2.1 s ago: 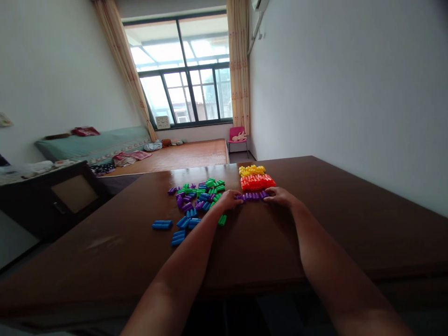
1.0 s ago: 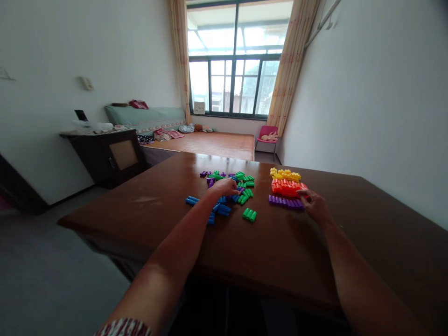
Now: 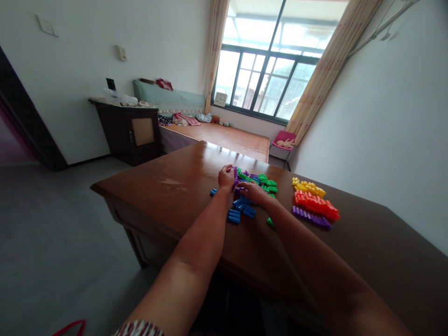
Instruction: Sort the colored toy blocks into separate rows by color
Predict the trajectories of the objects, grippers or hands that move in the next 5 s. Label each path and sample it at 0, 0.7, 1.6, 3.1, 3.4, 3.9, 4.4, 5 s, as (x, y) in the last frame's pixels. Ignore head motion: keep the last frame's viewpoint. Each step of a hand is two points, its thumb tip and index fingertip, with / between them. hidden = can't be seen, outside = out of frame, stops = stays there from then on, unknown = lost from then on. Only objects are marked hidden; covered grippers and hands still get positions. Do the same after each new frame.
purple toy block: (235, 174) (243, 170) (297, 204) (296, 208) (296, 208) (296, 208) hidden hidden
purple toy block: (238, 188) (310, 190) (312, 208) (306, 211) (306, 211) (306, 211) hidden hidden
left hand: (234, 169)/(233, 164) (245, 175)/(244, 164) (296, 208)/(297, 202) (237, 180)/(237, 177) (243, 186)/(250, 186) (239, 183)/(237, 178) (237, 185)/(234, 184) (233, 192)/(240, 184)
right hand: (243, 192)/(238, 189) (308, 193)/(310, 188) (309, 205)/(313, 208) (316, 207)/(313, 203) (316, 208)/(313, 204) (316, 208)/(312, 205) (281, 203)/(277, 200) (254, 187)/(250, 184)

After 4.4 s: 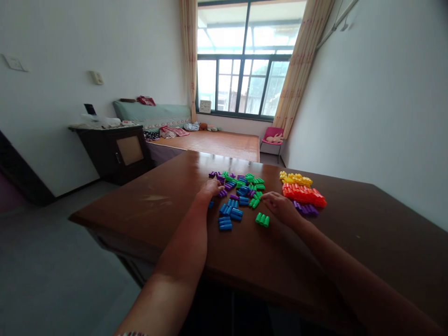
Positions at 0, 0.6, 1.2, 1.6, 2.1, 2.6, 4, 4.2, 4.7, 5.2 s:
purple toy block: (230, 186) (235, 185) (305, 204) (310, 206) hidden hidden hidden hidden hidden hidden
purple toy block: (222, 193) (222, 191) (222, 189) (238, 187) (311, 200) (310, 204) hidden hidden hidden hidden
purple toy block: hidden hidden hidden hidden hidden hidden (250, 187) (249, 187) (299, 186) (315, 207)
purple toy block: hidden hidden hidden hidden hidden hidden (225, 189) (225, 189) (222, 186) (227, 178)
left hand: (224, 190)/(221, 189) (220, 198)/(226, 189) (226, 195)/(223, 190) (240, 193)/(241, 185) (311, 206)/(309, 197) (312, 212)/(306, 204) (224, 193)/(229, 189) (224, 194)/(229, 188) (224, 191)/(225, 187) (232, 182)/(231, 177)
right hand: (266, 201)/(262, 199) (238, 190)/(235, 188) (305, 205)/(309, 205) (311, 202)/(310, 205) (319, 199)/(316, 205) (318, 199)/(315, 205) (251, 194)/(248, 189) (249, 196)/(248, 192) (297, 186)/(300, 188) (317, 206)/(321, 212)

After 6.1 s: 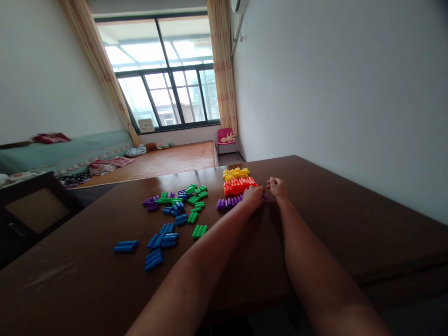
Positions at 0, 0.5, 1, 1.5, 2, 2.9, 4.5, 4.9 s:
purple toy block: hidden hidden (183, 196) (183, 196) (210, 188) (263, 173) (240, 190) (262, 186)
purple toy block: (152, 207) (152, 207) (152, 207) (148, 210) (150, 215) (156, 199) (233, 192) (228, 204)
left hand: (264, 201)/(265, 193) (233, 199)/(235, 192) (151, 214)/(151, 206) (145, 216)/(148, 211) (142, 219)/(147, 213) (154, 205)/(153, 203) (239, 198)/(231, 198) (227, 195)/(228, 190)

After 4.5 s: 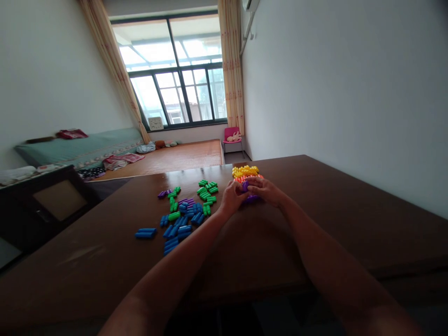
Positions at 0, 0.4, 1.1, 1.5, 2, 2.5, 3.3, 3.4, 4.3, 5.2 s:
purple toy block: (251, 186) (271, 183) (272, 191) hidden hidden hidden hidden hidden hidden hidden
purple toy block: (244, 188) (238, 199) (241, 204) hidden hidden hidden hidden hidden hidden hidden
purple toy block: (166, 192) (166, 192) (166, 192) (166, 192) (166, 192) (165, 194) (164, 197) (156, 206) (149, 214) hidden
purple toy block: (161, 195) (161, 195) (161, 195) (161, 195) (161, 195) (157, 200) (151, 207) (150, 208) (141, 216) hidden
purple toy block: (188, 202) (188, 202) (188, 202) (188, 202) (188, 202) (188, 202) (188, 202) (188, 202) (177, 203) (161, 205)
purple toy block: hidden hidden hidden hidden hidden hidden hidden hidden (175, 207) (163, 209)
left hand: (250, 193)/(243, 193) (239, 189)/(239, 186) unknown
right hand: (248, 189)/(244, 181) (270, 181)/(271, 179) (270, 184)/(272, 192) (250, 194)/(249, 185) (245, 200)/(243, 191) (238, 198)/(234, 191) (228, 220)/(217, 218) (218, 221)/(208, 220) (186, 204)/(182, 201) (167, 209)/(170, 200)

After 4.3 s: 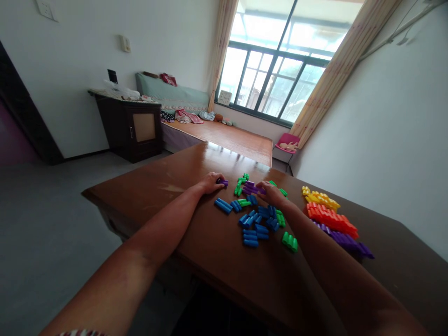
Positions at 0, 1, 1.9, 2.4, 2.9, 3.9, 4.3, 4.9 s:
purple toy block: (252, 189) (256, 188) (330, 233) (322, 239) hidden hidden hidden hidden
purple toy block: (248, 191) (251, 192) (330, 325) (326, 241) (328, 247) (337, 243) hidden hidden
left hand: (223, 186)/(224, 181) (237, 179)/(241, 176) (292, 209)/(297, 210) (311, 225)/(316, 227) (317, 245)/(322, 241) (299, 199)/(301, 195) (233, 170)/(234, 167) (224, 186)/(224, 181)
right hand: (259, 195)/(255, 190) (256, 194)/(255, 186) (321, 233)/(319, 227) (324, 241)/(325, 240) (331, 242)/(333, 245) (347, 246)/(347, 246) (333, 247)/(336, 249) (331, 237)/(327, 234)

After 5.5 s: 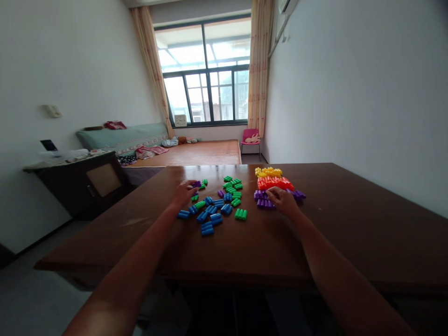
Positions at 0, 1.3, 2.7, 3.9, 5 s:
purple toy block: (196, 184) (258, 198) hidden hidden hidden
purple toy block: (221, 193) (221, 193) (221, 193) (258, 192) (283, 193)
left hand: (201, 190)/(201, 184) (258, 207)/(260, 200) (257, 203)/(260, 200) (258, 192)/(256, 183) (255, 197)/(257, 195)
right hand: (266, 194)/(266, 195) (286, 210)/(280, 201) (270, 195)/(270, 193) (259, 189)/(256, 183) (285, 199)/(290, 199)

